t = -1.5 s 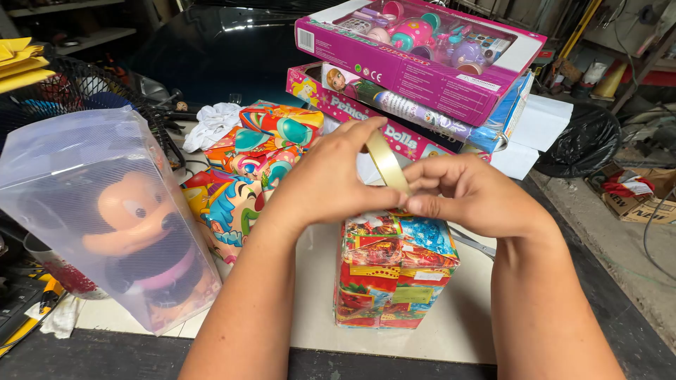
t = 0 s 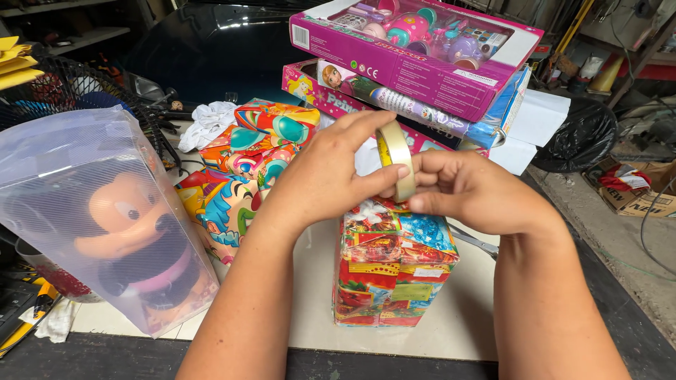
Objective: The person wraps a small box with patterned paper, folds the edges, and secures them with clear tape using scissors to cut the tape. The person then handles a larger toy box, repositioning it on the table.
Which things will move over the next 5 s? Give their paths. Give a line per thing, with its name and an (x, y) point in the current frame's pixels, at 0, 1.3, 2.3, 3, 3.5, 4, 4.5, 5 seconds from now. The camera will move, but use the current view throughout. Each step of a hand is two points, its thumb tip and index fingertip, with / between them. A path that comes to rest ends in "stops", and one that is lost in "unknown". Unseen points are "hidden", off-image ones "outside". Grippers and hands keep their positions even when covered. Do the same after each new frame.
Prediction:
roll of clear tape: (395, 160) (394, 152) (416, 164) (404, 161) (400, 158) (396, 160) (395, 152) (387, 158)
left hand: (399, 172)/(389, 111) (410, 189)/(386, 106) (413, 200)/(417, 125) (412, 151)/(397, 133) (381, 119)/(392, 121) (394, 136)/(393, 131) (391, 136)/(394, 103) (371, 152)/(372, 152)
right hand: (414, 202)/(392, 179) (412, 186)/(391, 168) (430, 142)/(410, 157) (432, 162)/(407, 168) (443, 157)/(416, 169) (438, 164)/(412, 172) (402, 169)/(383, 160) (386, 180)/(370, 171)

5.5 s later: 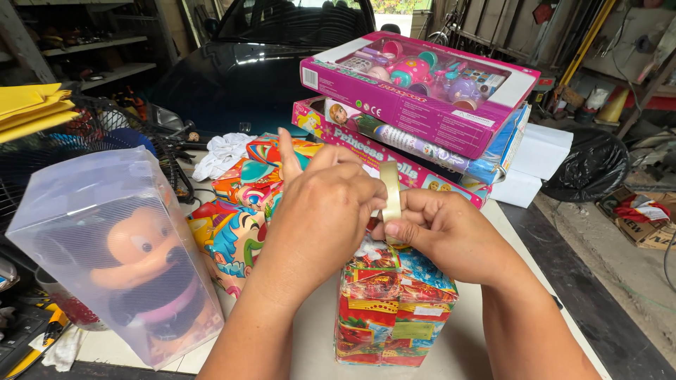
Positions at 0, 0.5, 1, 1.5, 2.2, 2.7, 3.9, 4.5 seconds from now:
left hand: (369, 201)/(376, 203) (376, 203)/(376, 202) (371, 190)/(366, 184) (382, 190)/(384, 167) (381, 209)/(384, 194) (388, 195)/(383, 192) (389, 196)/(387, 194) (396, 187)/(390, 187)
right hand: (387, 227)/(371, 212) (386, 229)/(372, 218) (379, 228)/(372, 226) (388, 227)/(375, 220) (387, 225)/(378, 221) (388, 222)/(374, 213) (388, 237)/(374, 219) (394, 225)/(380, 214)

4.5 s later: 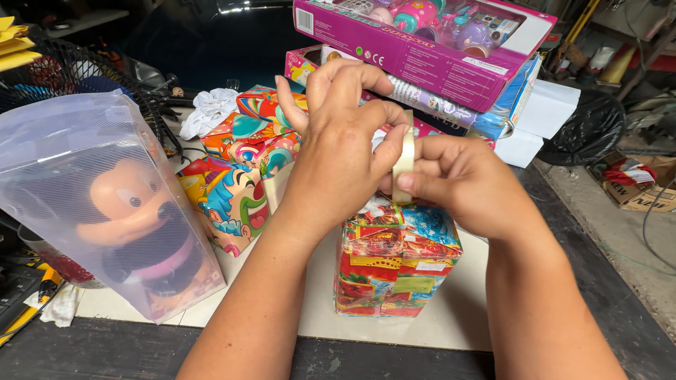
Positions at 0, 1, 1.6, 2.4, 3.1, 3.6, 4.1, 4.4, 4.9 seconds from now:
roll of clear tape: (404, 160) (394, 187) (416, 185) (401, 196) (376, 209) (425, 227) (438, 238) (441, 238) (418, 214)
black-handled scissors: (470, 230) (470, 230) (470, 230) (506, 249) (532, 190) (502, 200) (503, 205) (507, 204) (525, 200)
left hand: (407, 132)/(400, 132) (405, 107)/(394, 100) (424, 182)/(440, 86) (413, 175)/(427, 73) (401, 180)/(431, 105) (430, 208)/(468, 134) (438, 214)/(490, 158) (435, 215)/(492, 160) (393, 209)/(460, 126)
right hand: (401, 176)/(386, 166) (406, 162)/(392, 173) (459, 149)/(438, 163) (530, 269)/(526, 260) (534, 224)/(546, 197) (511, 254)/(527, 199) (518, 241)/(527, 201) (527, 233)/(527, 208) (512, 256)/(541, 198)

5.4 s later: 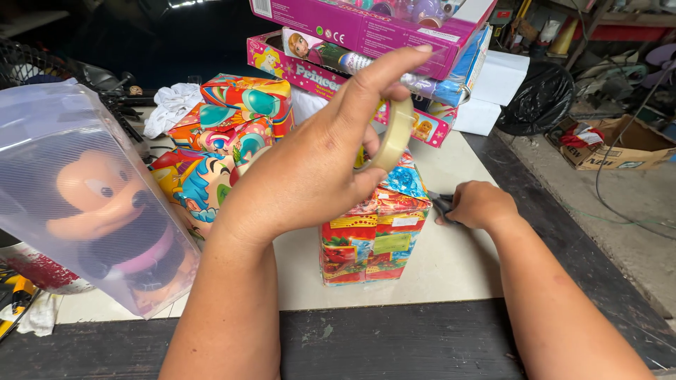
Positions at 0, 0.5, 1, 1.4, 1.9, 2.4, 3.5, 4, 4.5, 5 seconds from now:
roll of clear tape: (392, 133) (407, 133) (435, 157) (479, 156) (444, 211) stops
strip of clear tape: (423, 63) (426, 46) (427, 42) (438, 74) (450, 103) (409, 95) (419, 72) (385, 133) (385, 143) (400, 135)
left hand: (396, 149)/(408, 54) (394, 180)/(415, 28) (406, 196)/(415, 28) (410, 189)/(430, 64) (394, 171)/(418, 98) (374, 131)/(397, 104) (357, 120)/(410, 33) (353, 161)/(360, 122) (361, 199)/(359, 165) (351, 207)/(363, 166)
right hand: (440, 225)/(459, 206) (443, 232)/(458, 221) (446, 191)/(438, 140) (482, 158)/(481, 160) (466, 124)/(462, 117) (425, 97)/(417, 74) (422, 77)/(423, 78) (389, 166)/(381, 93) (392, 204)/(369, 87) (431, 89)/(403, 137)

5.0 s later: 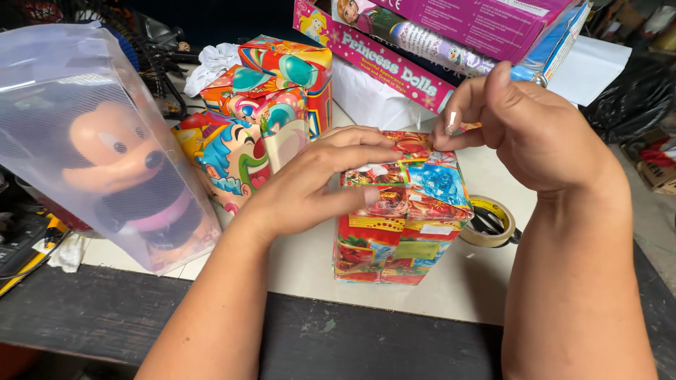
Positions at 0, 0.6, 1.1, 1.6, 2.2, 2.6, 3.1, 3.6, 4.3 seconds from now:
strip of clear tape: (451, 123) (429, 125) (429, 126) (439, 121) (415, 111) (418, 122) (416, 122) (414, 133) (406, 149)
left hand: (376, 201)/(399, 155) (404, 215)/(407, 146) (407, 216)/(414, 162) (403, 221)/(387, 134) (405, 222)/(392, 109) (404, 224)/(400, 135) (403, 221)/(399, 126) (402, 224)/(403, 144) (399, 225)/(401, 167)
right hand: (503, 69)/(454, 127) (437, 172)/(437, 133) (433, 172)/(434, 131) (461, 88)/(443, 122) (434, 105)/(434, 150) (428, 113)/(434, 153) (429, 118)/(427, 145) (420, 126)/(430, 161) (411, 142)/(429, 164)

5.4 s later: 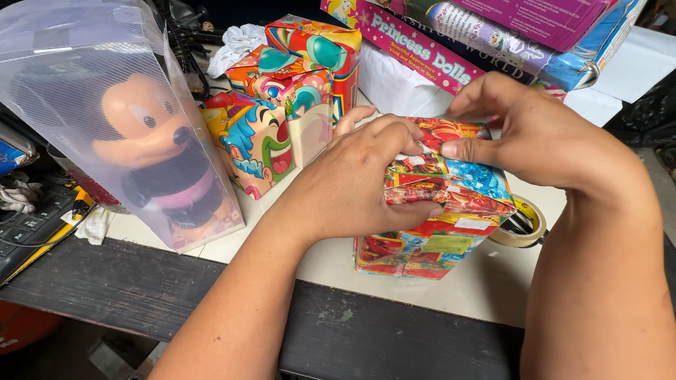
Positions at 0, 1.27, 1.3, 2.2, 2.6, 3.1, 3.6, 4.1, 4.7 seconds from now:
clear plastic box with Mickey Mouse toy: (135, 129) (149, 130) (149, 127) (151, 121) (145, 120) stops
left hand: (433, 217)/(420, 151) (69, 132)/outside (83, 134)/(1, 60) (105, 144)/(47, 62) (106, 146)/(45, 61) (103, 151)/(50, 57) (113, 151)/(56, 59) stops
right hand: (450, 150)/(456, 112) (209, 87)/(263, 31) (197, 103)/(252, 49) (168, 86)/(200, 30) (153, 73)/(169, 7) (146, 68)/(132, 41) (155, 53)/(166, 43) (149, 51)/(160, 36) (153, 62)/(149, 46)

